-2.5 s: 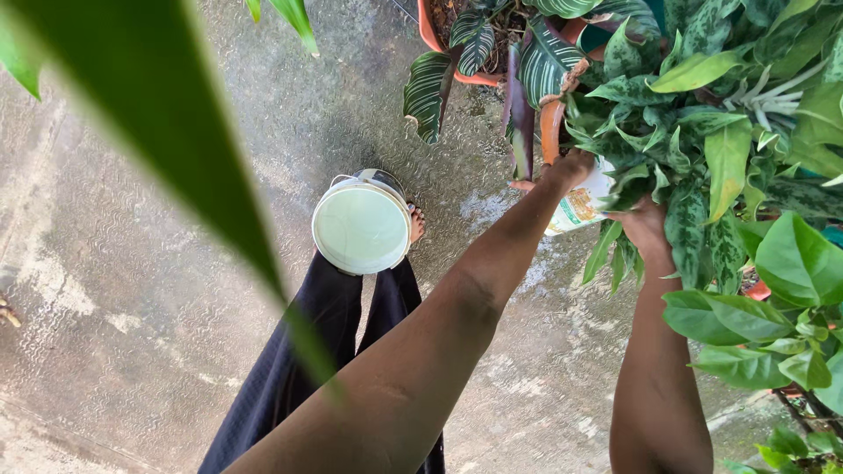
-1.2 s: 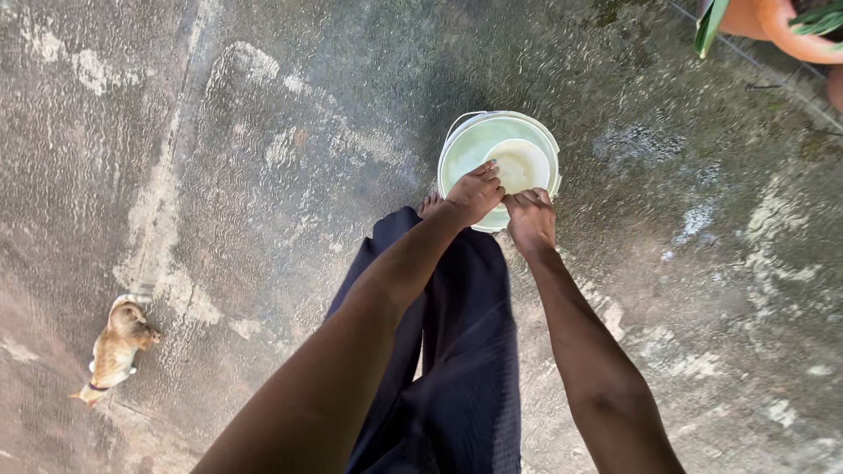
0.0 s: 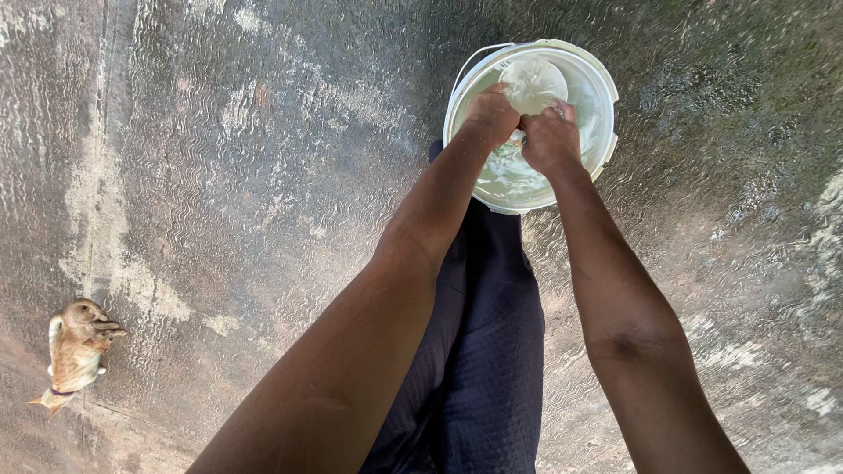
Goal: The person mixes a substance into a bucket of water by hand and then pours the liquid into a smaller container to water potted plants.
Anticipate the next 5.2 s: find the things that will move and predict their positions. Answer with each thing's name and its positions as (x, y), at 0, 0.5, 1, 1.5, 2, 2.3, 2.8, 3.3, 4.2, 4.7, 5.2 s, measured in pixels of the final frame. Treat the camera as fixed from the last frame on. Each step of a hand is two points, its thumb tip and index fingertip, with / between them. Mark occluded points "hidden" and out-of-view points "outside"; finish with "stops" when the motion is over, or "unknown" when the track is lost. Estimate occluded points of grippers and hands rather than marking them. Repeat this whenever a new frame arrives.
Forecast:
small white tub with printed label: (532, 92) (538, 101) (572, 125) (713, 183) (823, 324) (809, 339) (796, 355) (774, 322) (786, 297) hidden hidden
left hand: (506, 122)/(500, 127) (511, 136)/(504, 144) (529, 171)/(515, 179) (602, 251)/(584, 254) (647, 370)/(629, 352) (647, 368)/(631, 343) (625, 382)/(600, 364) (598, 351)/(575, 337) (566, 298)/(529, 302) outside unknown
right hand: (530, 142)/(520, 132) (539, 148)/(531, 148) (567, 180)/(560, 182) (701, 310)/(687, 293) outside/(745, 438) outside/(741, 472) outside outside/(693, 470) outside/(659, 429) unknown

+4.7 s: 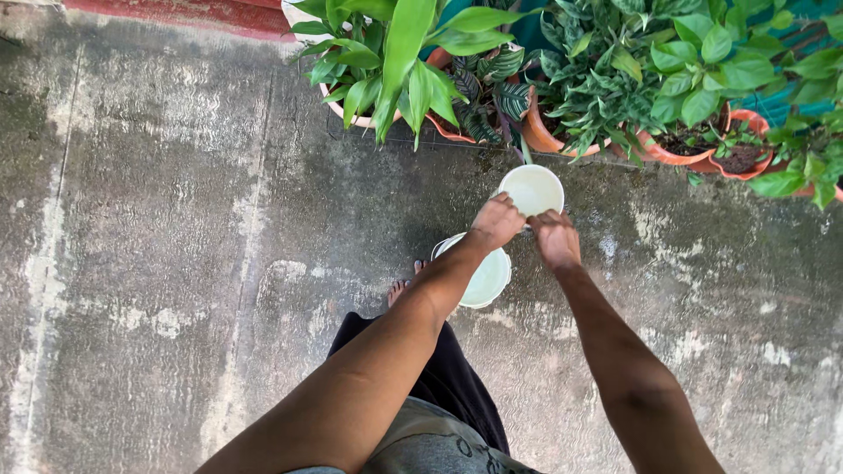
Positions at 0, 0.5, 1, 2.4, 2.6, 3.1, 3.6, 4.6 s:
small white tub with printed label: (531, 195) (535, 102) (539, 88) (541, 103) (541, 103) (542, 102) (533, 96) (487, 270)
left hand: (514, 221)/(512, 223) (528, 129)/(528, 118) (534, 92)/(531, 84) (531, 86)/(531, 76) (530, 88)/(531, 80) (530, 85)/(530, 77) (523, 121)/(522, 114) (471, 285)/(472, 280)
right hand: (539, 234)/(530, 222) (551, 136)/(550, 127) (548, 104)/(544, 91) (554, 97)/(552, 81) (554, 95)/(551, 80) (555, 96)/(552, 79) (537, 129)/(534, 122) (482, 296)/(481, 288)

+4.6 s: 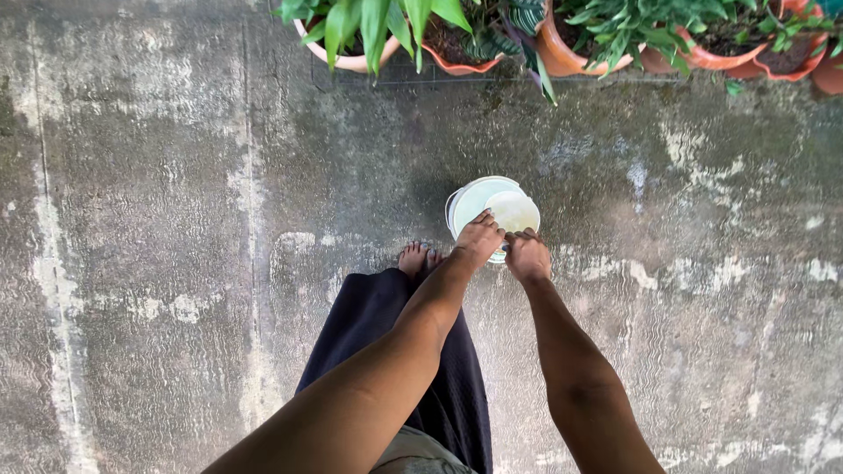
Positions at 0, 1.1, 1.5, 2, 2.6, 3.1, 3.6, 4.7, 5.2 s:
small white tub with printed label: (511, 217) (490, 221) (491, 218) (504, 216) (513, 229) (459, 216) (347, 157) (284, 16) outside
left hand: (494, 236)/(495, 231) (483, 224)/(485, 222) (480, 221)/(481, 221) (488, 233)/(486, 232) (494, 253)/(489, 252) (446, 245)/(442, 249) (340, 195)/(341, 198) (281, 49)/(282, 51) outside
right hand: (508, 247)/(507, 238) (491, 232)/(491, 223) (490, 230)/(490, 222) (500, 241)/(497, 236) (515, 271)/(507, 264) (458, 265)/(457, 258) (351, 205)/(345, 196) (290, 43)/(289, 41) (319, 14)/(324, 4)

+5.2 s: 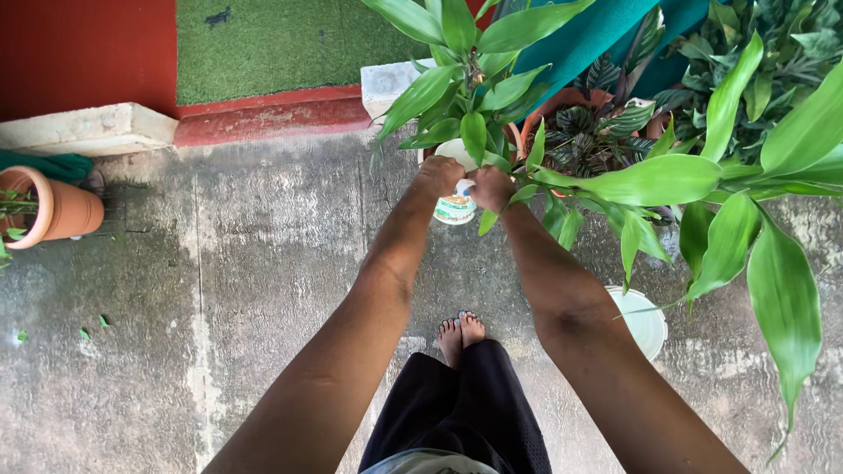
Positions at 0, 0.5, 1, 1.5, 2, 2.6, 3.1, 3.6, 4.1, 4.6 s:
small white tub with printed label: (457, 183) (457, 188) (456, 186) (466, 176) (471, 249) (476, 332) (472, 344) (448, 321) (402, 256) (392, 185)
left hand: (450, 186)/(454, 181) (448, 180)/(462, 166) (449, 177)/(460, 163) (453, 191)/(449, 185) (456, 268)/(455, 267) (466, 346)/(465, 345) (467, 360)/(467, 359) (440, 340)/(441, 339) (395, 266)/(394, 265) (381, 191)/(381, 192)
right hand: (472, 191)/(474, 181) (472, 179)/(471, 165) (472, 179)/(472, 164) (475, 191)/(471, 190) (479, 283)/(473, 276) (492, 377)/(483, 367) (490, 385)/(483, 379) (451, 360)/(450, 354) (401, 283)/(401, 278) (391, 203)/(389, 194)

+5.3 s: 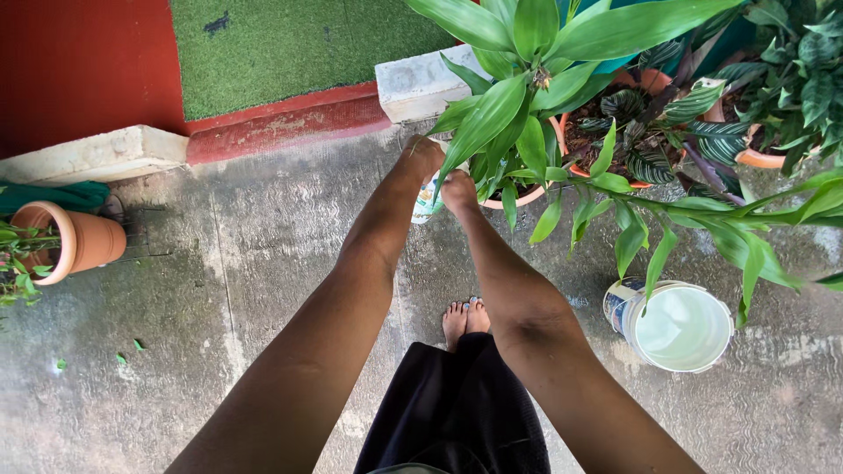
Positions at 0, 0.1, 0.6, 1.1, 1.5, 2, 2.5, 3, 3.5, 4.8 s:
large white bucket with wire handle: (673, 323) (673, 323) (673, 323) (673, 323) (673, 323) (673, 323) (673, 323) (673, 323) (679, 321) (515, 412)
small white tub with printed label: (433, 187) (435, 186) (451, 181) (513, 292) (631, 358) (725, 353) (689, 318) (673, 314) (675, 315) (706, 397)
left hand: (420, 178)/(427, 170) (422, 178)/(428, 170) (429, 201)/(432, 193) (489, 296)/(488, 296) (603, 370)/(597, 369) (682, 366)/(701, 352) (597, 332)/(587, 315) (615, 339)/(607, 326) (654, 362)/(647, 357) (510, 403)/(509, 402)
right hand: (445, 182)/(444, 179) (443, 179)/(442, 173) (453, 207)/(446, 199) (509, 325)/(507, 310) (636, 390)/(627, 386) (721, 378)/(710, 375) (696, 331)/(688, 334) (658, 318)/(657, 320) (670, 334)/(668, 334) (728, 442)/(709, 430)

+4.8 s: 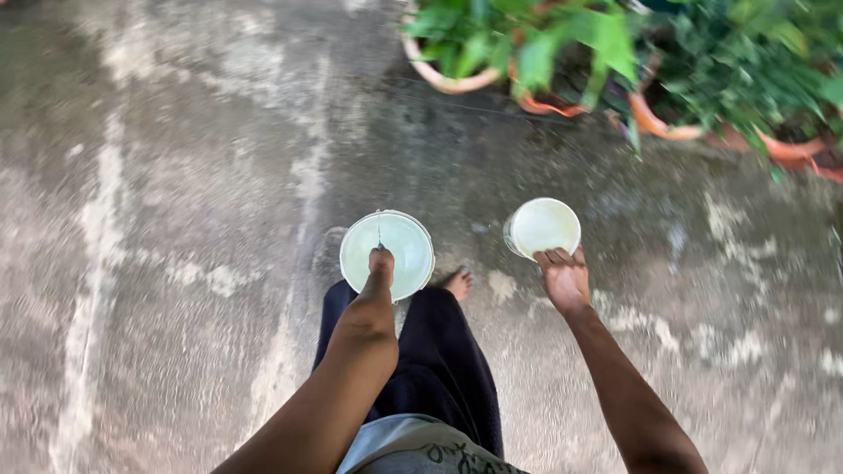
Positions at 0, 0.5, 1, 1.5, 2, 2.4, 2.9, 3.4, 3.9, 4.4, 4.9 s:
large white bucket with wire handle: (387, 255) (250, 264) (174, 288) (84, 272) outside outside outside outside outside stops
small white tub with printed label: (543, 229) (356, 159) (153, 98) outside outside outside outside outside outside outside outside
left hand: (385, 240)/(384, 245) (226, 258)/(236, 259) (130, 287)/(136, 288) (19, 277)/(34, 277) outside outside outside outside outside outside outside
right hand: (546, 269)/(536, 256) (380, 202)/(362, 189) (195, 129)/(173, 126) outside outside outside outside outside outside outside outside

